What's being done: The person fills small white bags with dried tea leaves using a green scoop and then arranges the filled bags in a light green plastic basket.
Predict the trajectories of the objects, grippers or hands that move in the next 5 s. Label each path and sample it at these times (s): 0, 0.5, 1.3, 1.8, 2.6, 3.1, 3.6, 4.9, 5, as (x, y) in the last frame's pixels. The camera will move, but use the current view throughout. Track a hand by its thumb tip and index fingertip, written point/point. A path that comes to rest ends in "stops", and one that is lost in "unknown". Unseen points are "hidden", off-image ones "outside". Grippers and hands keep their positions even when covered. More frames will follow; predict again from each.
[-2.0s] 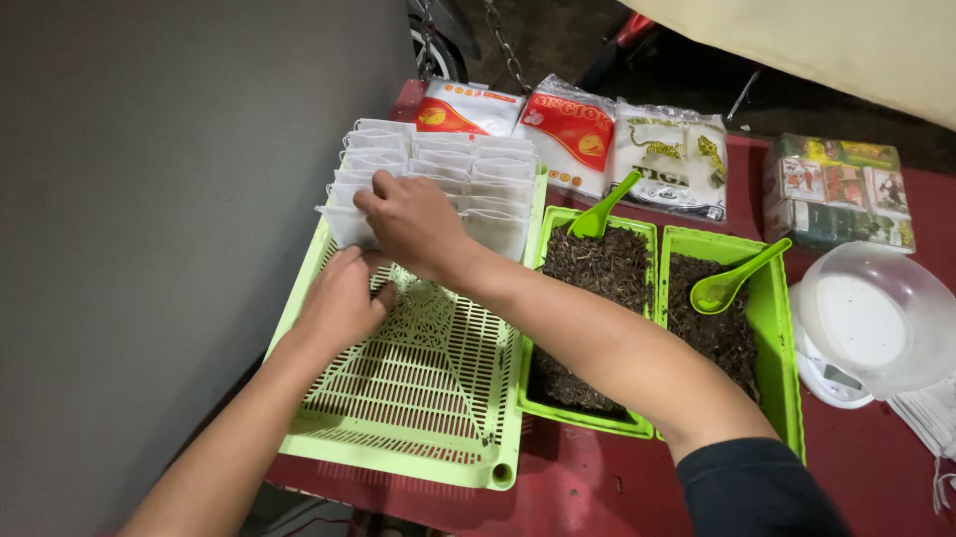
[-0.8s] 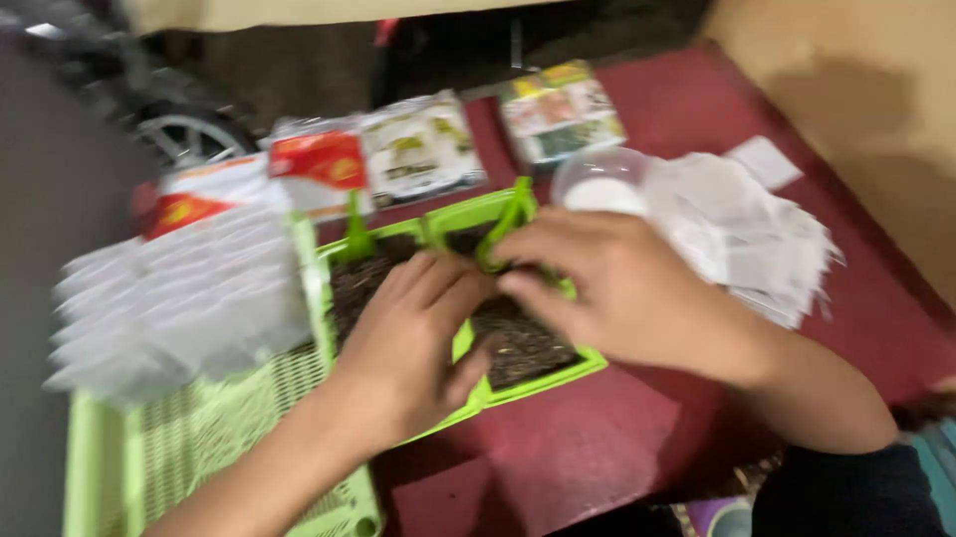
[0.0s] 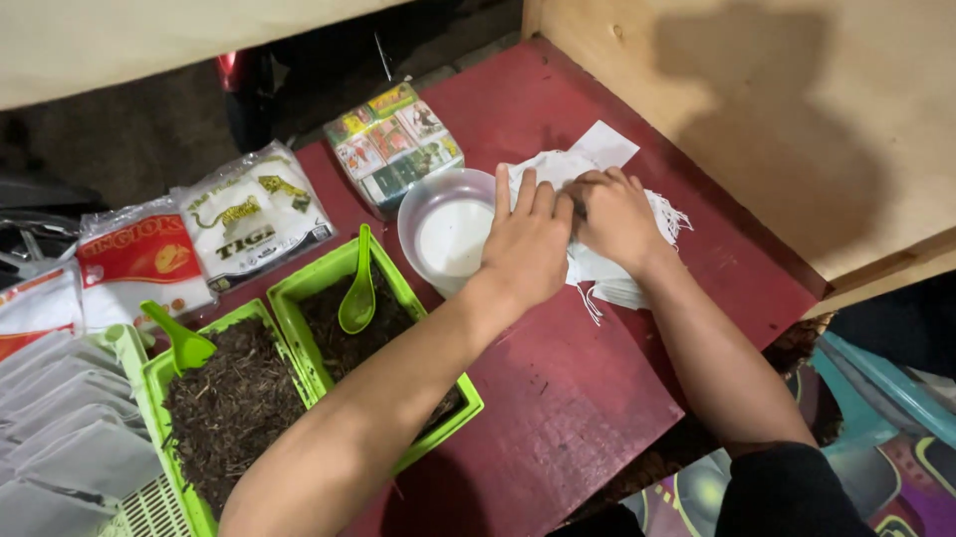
white drawstring tea bag: hidden (581, 177) (354, 320) (287, 372) (289, 337) (284, 344) (280, 348) (297, 387) (293, 387)
left hand: (556, 247)/(562, 197) (582, 253)/(589, 194) (339, 325)/(333, 297) (283, 381)/(284, 364) (270, 354)/(263, 336) (276, 362)/(265, 348) (278, 358)/(274, 357) (328, 396)/(312, 363) (323, 391)/(308, 361)
right hand: (573, 218)/(568, 197) (600, 185)/(598, 184) (338, 295)/(331, 289) (285, 354)/(281, 345) (306, 326)/(297, 269) (310, 317)/(308, 309) (293, 336)/(279, 300) (295, 377)/(284, 378) (289, 372)/(276, 377)

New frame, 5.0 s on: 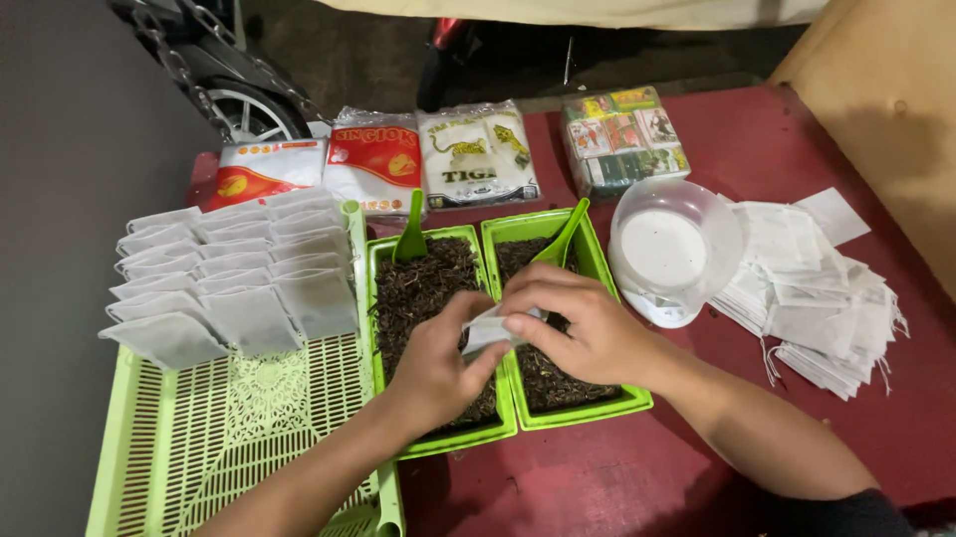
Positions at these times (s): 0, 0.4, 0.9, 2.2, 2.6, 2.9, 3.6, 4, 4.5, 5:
white drawstring tea bag: (493, 331) (502, 317) (491, 311) (496, 320) (498, 325) (503, 334) (482, 308) (503, 334) (497, 330) (488, 322)
left hand: (507, 345)/(499, 313) (514, 357)/(471, 264) (513, 345)/(495, 287) (506, 328)/(497, 291) (509, 334)/(499, 295) (522, 349)/(509, 305) (500, 326)/(487, 284) (512, 349)/(515, 299) (508, 351)/(512, 315) (509, 337)/(503, 295)
right hand: (509, 317)/(494, 318) (518, 310)/(513, 310) (504, 320)/(491, 314) (510, 351)/(497, 321) (510, 367)/(493, 336) (494, 400)/(495, 347) (509, 365)/(493, 318) (503, 411)/(508, 363) (518, 429)/(507, 357) (504, 377)/(513, 352)

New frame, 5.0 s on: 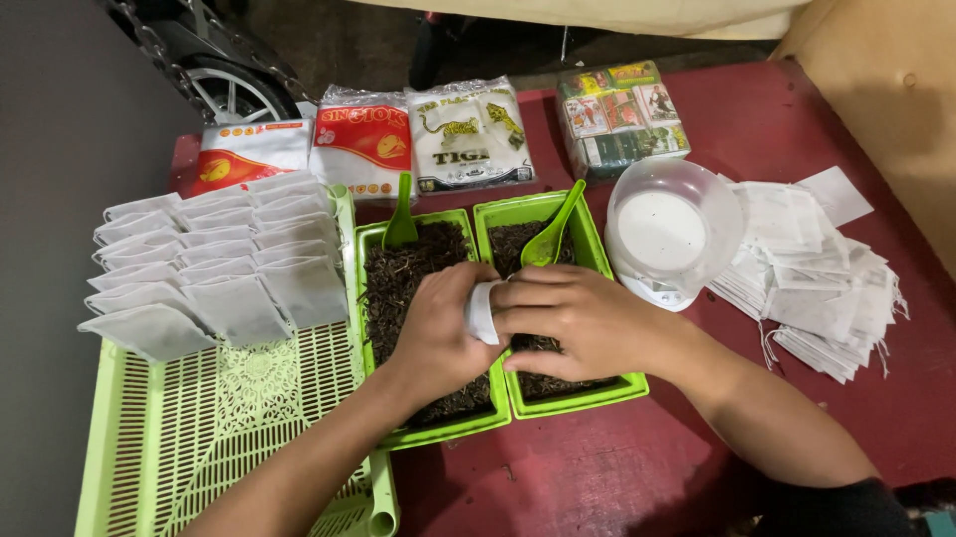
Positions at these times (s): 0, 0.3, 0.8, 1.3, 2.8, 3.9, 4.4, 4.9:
green plastic scoop: (551, 233) (551, 233) (547, 238) (540, 263) (534, 268) (562, 274) (548, 243) (550, 227)
left hand: (503, 326)/(496, 283) (514, 329)/(504, 300) (498, 320)/(480, 274) (498, 319)/(485, 278) (497, 321)/(487, 281) (511, 326)/(486, 285) (518, 332)/(495, 291) (522, 317)/(488, 285)
right hand: (497, 369)/(506, 343) (510, 334)/(505, 328) (554, 257)/(551, 246) (535, 246)/(546, 248) (533, 249)/(535, 240) (562, 252)/(558, 254) (556, 236)/(555, 222) (563, 220)/(561, 208)

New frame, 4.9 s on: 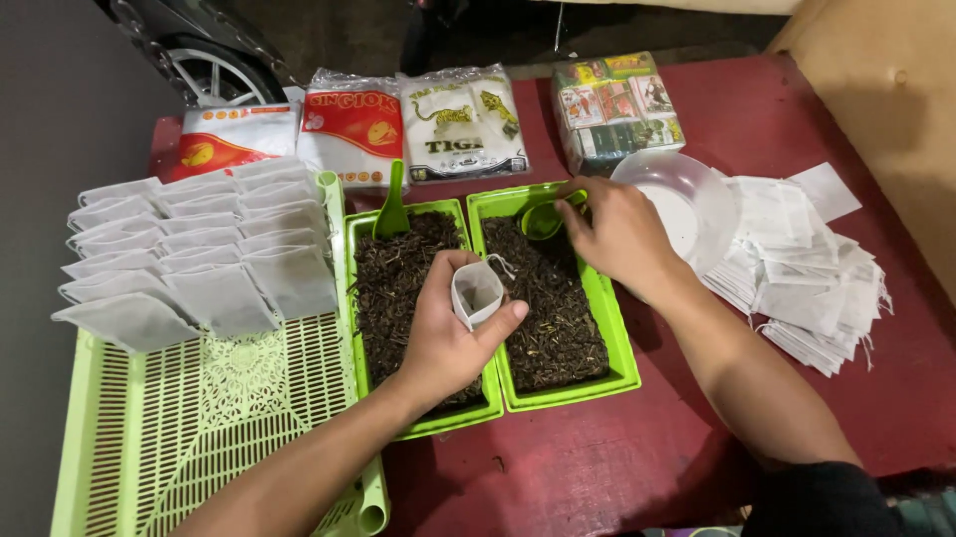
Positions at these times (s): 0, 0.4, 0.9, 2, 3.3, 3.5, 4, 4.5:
green plastic scoop: (548, 218) (532, 230) (554, 221) (532, 230) (535, 276) (531, 277) (553, 261) (577, 236)
left hand: (520, 308)/(485, 276) (523, 319)/(489, 271) (521, 328)/(470, 278) stops
right hand: (561, 211)/(559, 198) (550, 217)/(539, 210) (563, 220)/(560, 207) (543, 226)/(541, 218) (533, 269)/(546, 282) (531, 269)/(546, 285) (551, 245)/(554, 263) (587, 209)/(591, 230)

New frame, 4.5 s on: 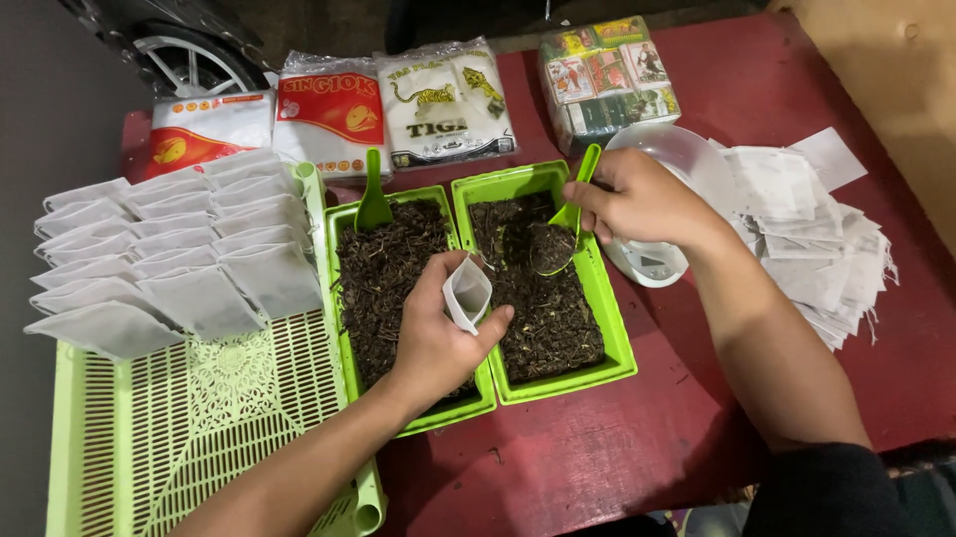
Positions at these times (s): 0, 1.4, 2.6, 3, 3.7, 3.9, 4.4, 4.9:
white drawstring tea bag: (468, 294) (479, 283) (478, 267) (485, 268) (487, 275) (487, 276) (494, 287) (492, 291)
green plastic scoop: (565, 221) (564, 215) (565, 211) (566, 201) (558, 212) (559, 210) (538, 231) (527, 234)
left hand: (505, 318)/(477, 271) (512, 307)/(483, 268) (519, 297)/(476, 245) (527, 295)/(480, 244) (532, 301)/(482, 247) (539, 301)/(487, 249) (532, 309)/(495, 260) (528, 310)/(493, 257)
right hand: (573, 191)/(579, 214) (574, 183)/(569, 200) (569, 174)/(568, 192) (580, 166)/(574, 178) (573, 179)/(567, 191) (574, 177)/(568, 191) (550, 203)/(542, 214) (540, 205)/(531, 221)

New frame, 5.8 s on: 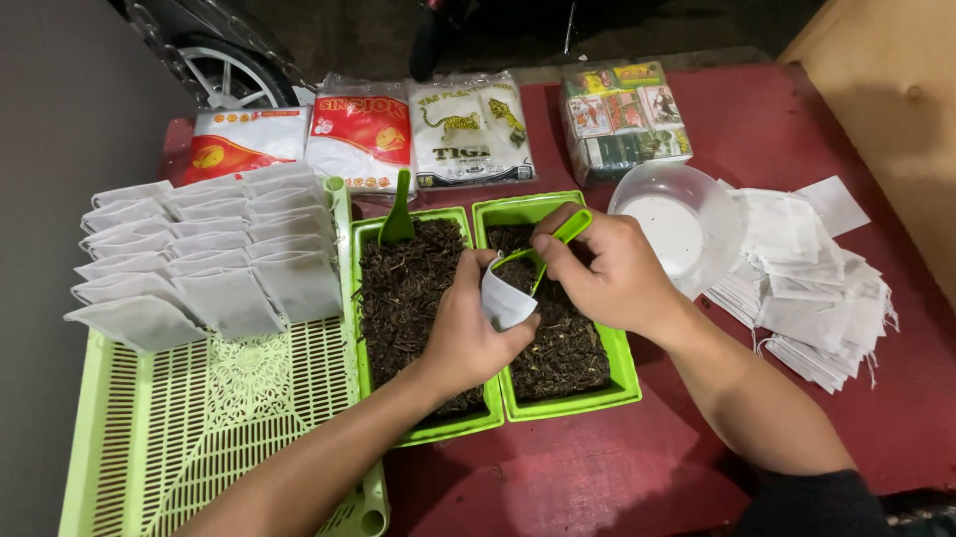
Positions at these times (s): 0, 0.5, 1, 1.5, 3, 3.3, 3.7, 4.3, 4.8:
white drawstring tea bag: (506, 300) (502, 299) (502, 299) (501, 298) (482, 295) (484, 294) (471, 283) (488, 280) (491, 284)
green plastic scoop: (536, 255) (527, 263) (526, 263) (526, 262) (515, 272) (514, 260) (526, 245) (567, 229) (556, 263)
left hand: (532, 323)/(501, 267) (517, 315)/(495, 266) (520, 319)/(498, 275) (523, 317)/(498, 272) (511, 293)/(485, 260) (512, 304)/(481, 251) (500, 288)/(483, 262) (516, 289)/(500, 270) (512, 292)/(494, 270)
right hand: (540, 235)/(536, 247) (536, 239)/(523, 249) (535, 240)/(521, 247) (532, 242)/(520, 248) (527, 268)/(511, 262) (532, 251)/(511, 247) (558, 231)/(534, 225) (583, 216)/(574, 205) (556, 252)/(553, 236)

